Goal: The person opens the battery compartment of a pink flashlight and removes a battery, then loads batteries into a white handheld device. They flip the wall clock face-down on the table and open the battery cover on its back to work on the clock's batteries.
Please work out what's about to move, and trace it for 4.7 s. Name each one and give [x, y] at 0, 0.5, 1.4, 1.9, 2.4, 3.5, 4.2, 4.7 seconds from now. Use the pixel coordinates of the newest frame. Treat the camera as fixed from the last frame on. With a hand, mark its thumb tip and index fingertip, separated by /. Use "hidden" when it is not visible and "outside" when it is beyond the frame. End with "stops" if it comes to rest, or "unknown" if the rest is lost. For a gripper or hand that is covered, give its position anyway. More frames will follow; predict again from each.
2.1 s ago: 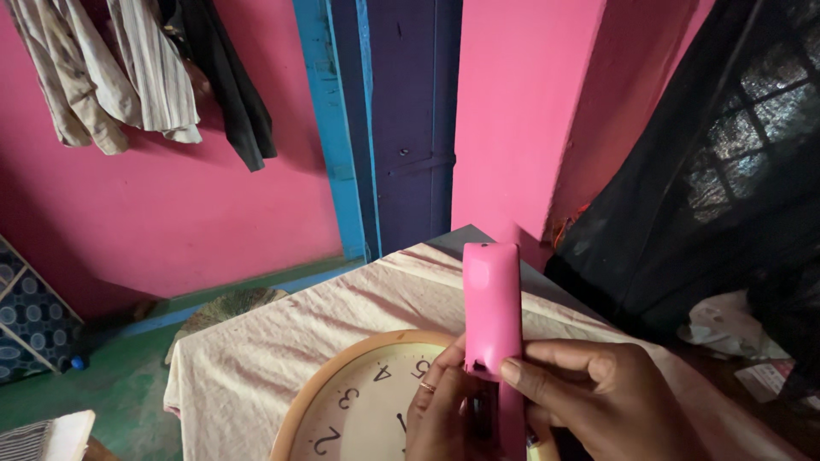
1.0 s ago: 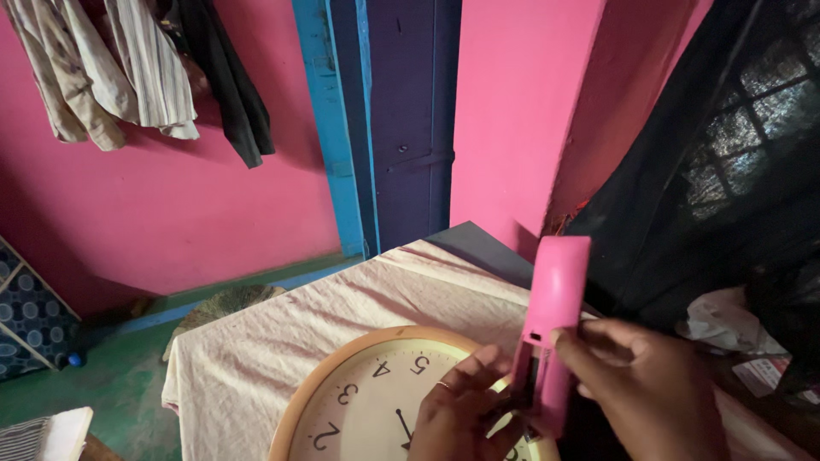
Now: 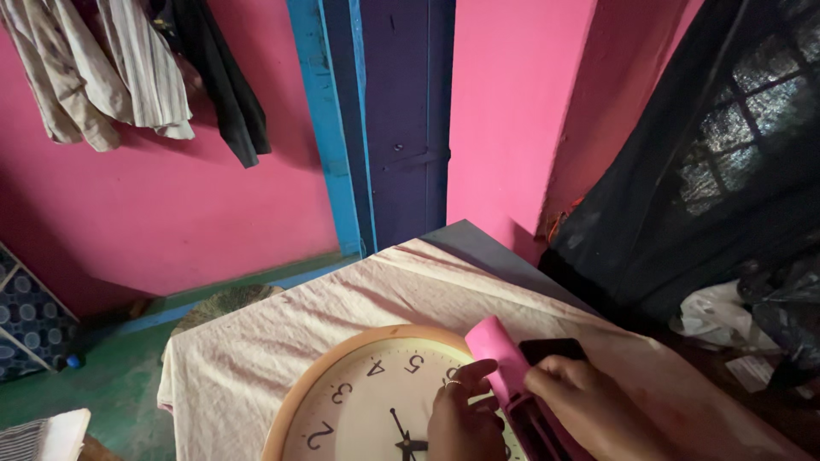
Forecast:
pink flashlight: [519, 394] [519, 392] [559, 392] [589, 402] [616, 434] outside stops
black battery: [507, 417] [495, 424] [538, 436] hidden hidden hidden hidden hidden
left hand: [470, 413]/[488, 364] [487, 407]/[483, 367] [518, 403]/[496, 370] [587, 431]/[556, 403] [573, 414]/[572, 418] [584, 385]/[584, 374] [558, 385]/[559, 373] [548, 389]/[546, 383]
right hand: [526, 372]/[535, 393] [490, 408]/[527, 361] [550, 409]/[556, 377] [596, 428]/[588, 401] outside/[634, 444] [596, 388]/[592, 379] [572, 406]/[612, 382] [617, 395]/[610, 403]

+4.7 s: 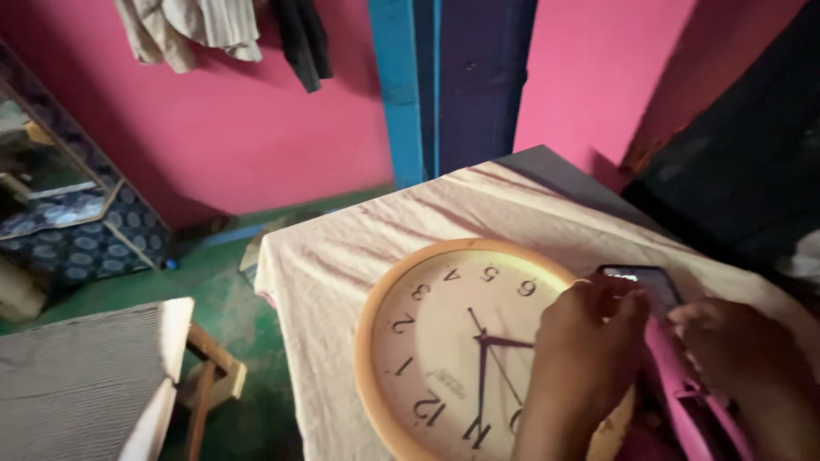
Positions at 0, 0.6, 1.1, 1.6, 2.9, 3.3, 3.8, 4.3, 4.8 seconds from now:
black smartphone: [660, 314] [663, 319] [667, 334] [663, 321] [752, 357] stops
white remote control: hidden hidden hidden hidden hidden outside outside outside [718, 432]
left hand: [638, 294]/[631, 293] [635, 296]/[625, 300] [635, 297]/[630, 301] [636, 300]/[629, 305] [632, 294]/[633, 294] [747, 406]/[747, 418] outside outside [689, 445]/[663, 390]
right hand: [691, 327]/[679, 334] [669, 316]/[686, 316] [664, 326]/[668, 329] [670, 314]/[667, 306] [737, 336]/[744, 304] [752, 440]/[736, 395] outside outside [752, 420]/[722, 328]

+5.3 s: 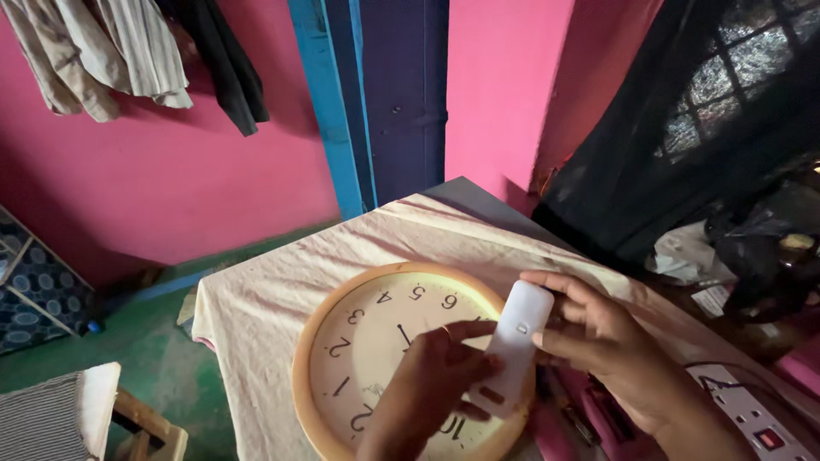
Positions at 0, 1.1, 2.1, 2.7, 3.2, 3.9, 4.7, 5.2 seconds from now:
white remote control: [511, 348] [530, 300] [538, 295] [547, 310] [584, 315] [560, 320] [545, 321] [550, 312]
white battery cover: [504, 369] [524, 324] [532, 322] [536, 333] [546, 353] hidden hidden hidden
blue battery: hidden hidden hidden hidden [575, 333] [552, 342] [536, 340] [539, 332]
blue battery: hidden hidden hidden [549, 319] [587, 328] [565, 336] [547, 335] [552, 325]
left hand: [497, 363]/[497, 335] [509, 290]/[523, 295] [529, 287]/[542, 292] [522, 304]/[534, 309] [530, 295]/[562, 304] [545, 322]/[544, 318] [528, 308]/[533, 313] [531, 316]/[536, 311]
right hand: [540, 337]/[524, 281] [546, 273]/[535, 240] [552, 268]/[535, 240] [557, 272]/[542, 248] [590, 280]/[571, 258] [572, 279]/[552, 260] [551, 283]/[535, 259] [555, 276]/[539, 255]

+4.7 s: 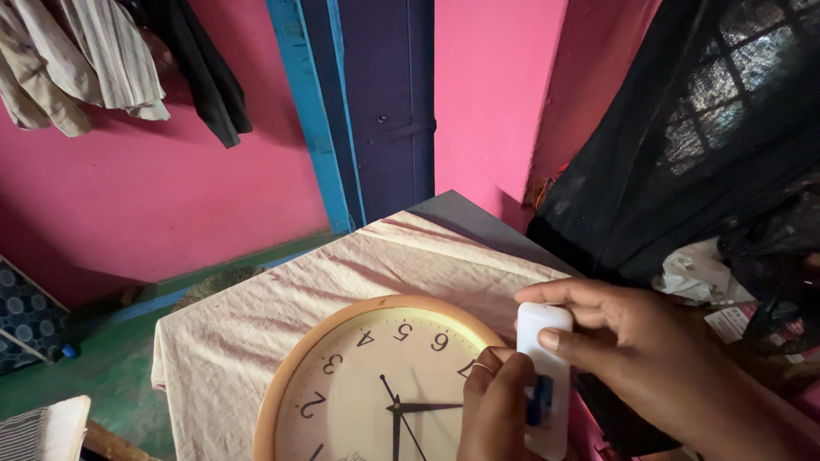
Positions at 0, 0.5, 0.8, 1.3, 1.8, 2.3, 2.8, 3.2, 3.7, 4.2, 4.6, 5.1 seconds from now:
white remote control: [543, 380] [548, 375] [545, 379] [541, 380] [537, 383] [553, 371] [561, 366] [541, 346] [524, 370] [552, 397] [562, 394] [561, 401]
blue battery: [533, 402] [536, 398] [534, 404] [533, 406] [529, 408] [544, 395] [550, 387] [526, 350] [507, 347] [537, 393] [551, 391] [552, 394]
blue battery: [546, 396] [550, 389] [547, 393] [543, 394] [539, 398] [558, 384] [567, 375] [546, 352] [510, 368] hidden hidden hidden
left hand: [523, 360]/[529, 364] [526, 379]/[532, 370] [522, 365]/[529, 369] [521, 362]/[524, 367] [517, 363]/[524, 369] [526, 363]/[535, 362] [551, 369]/[544, 350] [490, 351]/[508, 336] [489, 338]/[487, 329] [507, 353]/[535, 342] [527, 357]/[556, 354] [539, 359]/[571, 360]
right hand: [548, 337]/[529, 305] [553, 329]/[534, 300] [550, 333]/[528, 307] [545, 340]/[522, 310] [537, 346]/[513, 311] [561, 323]/[545, 297] [574, 307]/[555, 291] [590, 316]/[573, 296] [544, 341]/[542, 329] [537, 340]/[516, 338] [549, 347]/[525, 330] [548, 359]/[523, 347]

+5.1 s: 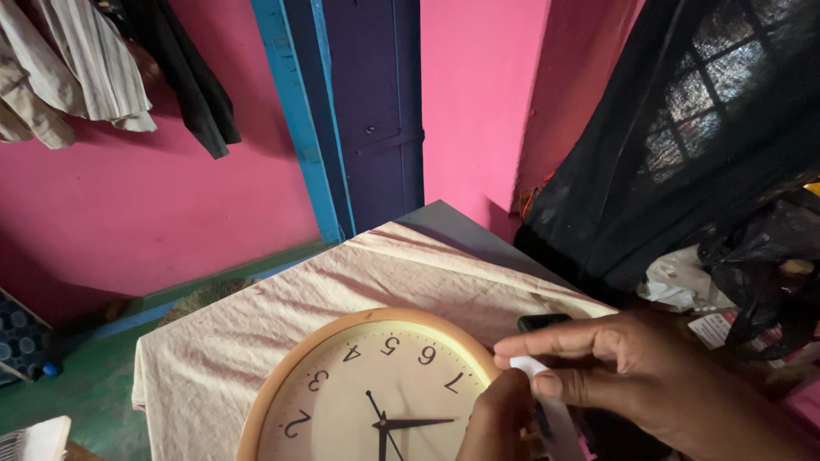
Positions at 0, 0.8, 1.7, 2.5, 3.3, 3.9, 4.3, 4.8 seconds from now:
white remote control: [552, 416] [556, 415] [606, 404] [600, 402] [597, 404] [587, 398] [590, 408] [585, 419]
blue battery: [544, 409] [546, 415] [424, 334] hidden hidden hidden hidden hidden
blue battery: hidden hidden [595, 397] [588, 390] [588, 396] [582, 402] [580, 407] [576, 420]
left hand: [530, 373]/[562, 373] [546, 394]/[564, 374] [551, 387]/[562, 375] [486, 386]/[471, 373] [546, 395]/[543, 382] [559, 378]/[568, 377] [546, 365]/[563, 377] [548, 378]/[577, 382]
right hand: [537, 375]/[513, 362] [543, 372]/[519, 357] [591, 343]/[570, 336] [587, 342]/[565, 328] [585, 338]/[564, 332] [592, 344]/[558, 340] [579, 345]/[551, 341] [570, 359]/[540, 350]

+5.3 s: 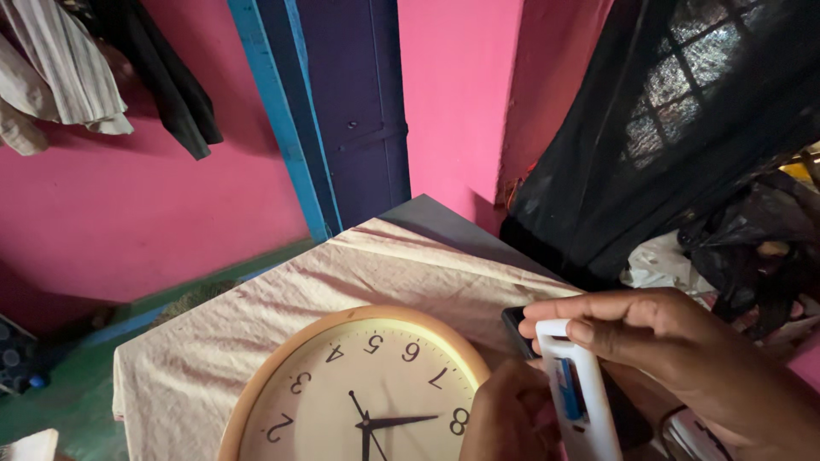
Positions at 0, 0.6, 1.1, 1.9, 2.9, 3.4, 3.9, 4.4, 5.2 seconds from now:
white remote control: [579, 397] [569, 398] [562, 396] [567, 394] [553, 402] [565, 392] [538, 365] [533, 374] [541, 370]
blue battery: [568, 389] [558, 400] [554, 398] [560, 395] [548, 406] [561, 392] [544, 356] [538, 391] [547, 387]
left hand: [534, 368]/[560, 363] [540, 370]/[566, 360] [536, 370]/[567, 356] [537, 367]/[561, 362] [539, 369]/[566, 357] [545, 374]/[574, 359] [492, 348]/[467, 327] [523, 348]/[518, 310] [538, 375]/[540, 335]
right hand: [574, 326]/[540, 320] [553, 342]/[523, 339] [552, 340]/[521, 338] [569, 327]/[537, 328] [553, 350]/[518, 341] [565, 325]/[532, 326] [592, 334]/[577, 320] [539, 331]/[535, 322] [560, 319]/[547, 299]

